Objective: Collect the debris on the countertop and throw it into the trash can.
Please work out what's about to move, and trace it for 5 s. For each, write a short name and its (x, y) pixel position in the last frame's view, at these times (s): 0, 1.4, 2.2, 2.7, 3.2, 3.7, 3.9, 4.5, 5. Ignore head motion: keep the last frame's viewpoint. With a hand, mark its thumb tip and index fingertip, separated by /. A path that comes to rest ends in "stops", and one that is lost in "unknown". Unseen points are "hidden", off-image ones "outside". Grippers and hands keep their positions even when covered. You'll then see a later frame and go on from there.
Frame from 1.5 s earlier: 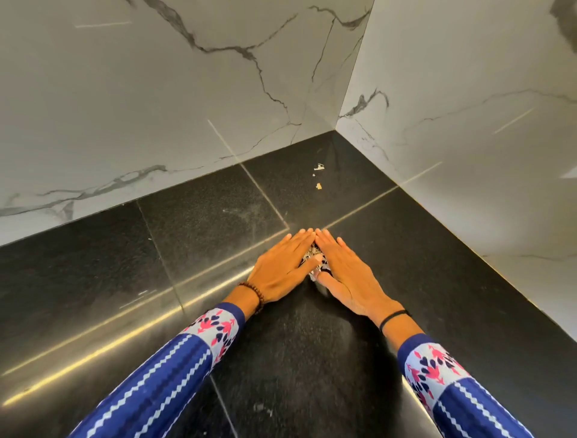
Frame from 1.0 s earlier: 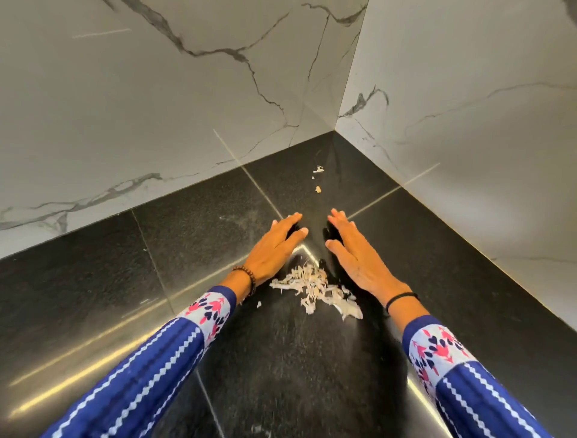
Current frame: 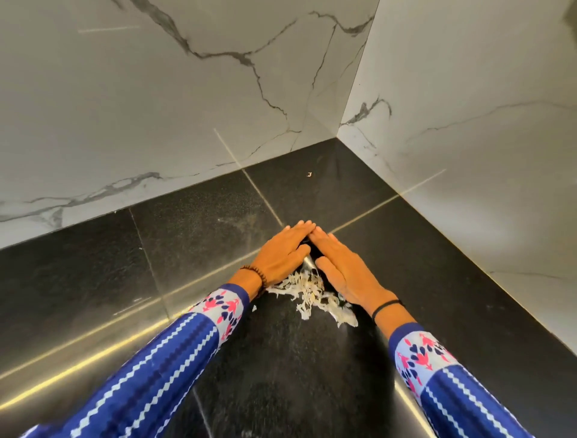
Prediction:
pile of garlic peels: (311, 293) (311, 293) (287, 401) outside outside outside outside outside outside
left hand: (305, 243)/(310, 218) (288, 240)/(287, 211) (279, 407)/(286, 348) outside/(275, 388) outside/(279, 389) outside/(284, 391) outside/(286, 399) outside/(285, 417) outside/(256, 402)
right hand: (316, 257)/(311, 232) (295, 247)/(289, 223) (291, 412)/(286, 361) outside/(300, 409) (331, 355)/(340, 314) (321, 427)/(310, 364) outside/(307, 426) outside outside

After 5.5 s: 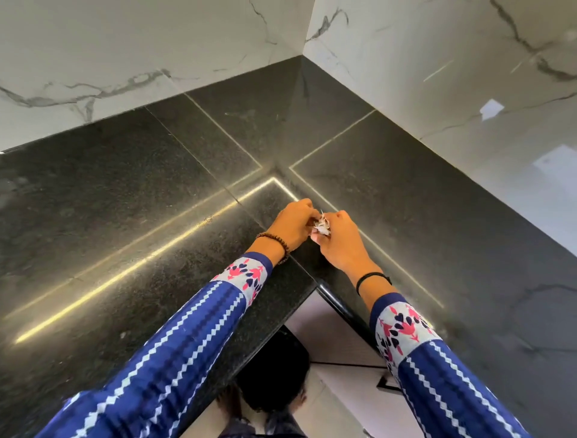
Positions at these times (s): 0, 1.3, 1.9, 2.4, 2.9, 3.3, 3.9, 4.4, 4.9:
pile of garlic peels: (321, 226) (309, 364) (286, 368) hidden hidden hidden hidden hidden hidden
small garlic peel crumbs: hidden (314, 220) (314, 220) (314, 220) (314, 220) (314, 220) (314, 220) (312, 215) (310, 238)
left hand: (309, 228)/(317, 223) (302, 375)/(306, 373) (277, 381)/(283, 370) (280, 382)/(284, 375) (304, 379)/(306, 367) (331, 335)/(336, 322) (300, 256)/(295, 226) (308, 236)/(303, 198) (318, 267)/(307, 224)
right hand: (316, 234)/(319, 227) (307, 379)/(303, 369) (290, 375)/(286, 371) (299, 371)/(292, 362) (307, 374)/(306, 369) (341, 330)/(337, 322) (308, 252)/(334, 232) (303, 227)/(316, 198) (306, 262)/(312, 228)

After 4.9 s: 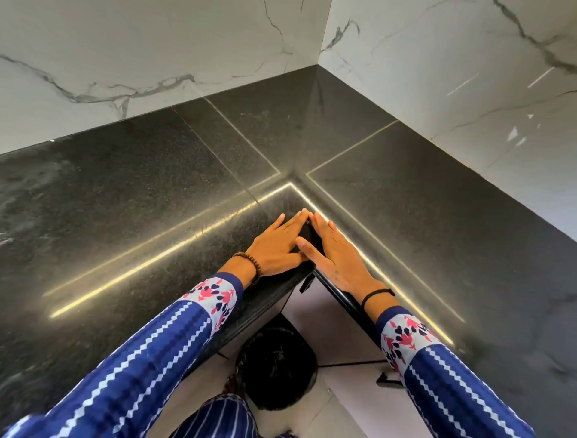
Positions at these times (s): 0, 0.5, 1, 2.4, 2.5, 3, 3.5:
left hand: (314, 248)/(306, 208) (292, 252)/(288, 198) (287, 248)/(287, 201) (315, 259)/(313, 224) (318, 273)/(316, 239) (277, 356)/(285, 334) (280, 361)/(287, 361)
right hand: (300, 240)/(311, 213) (301, 244)/(322, 220) (303, 230)/(310, 212) (330, 242)/(330, 252) (326, 257)/(327, 267) (301, 357)/(305, 360) (302, 362)/(296, 360)

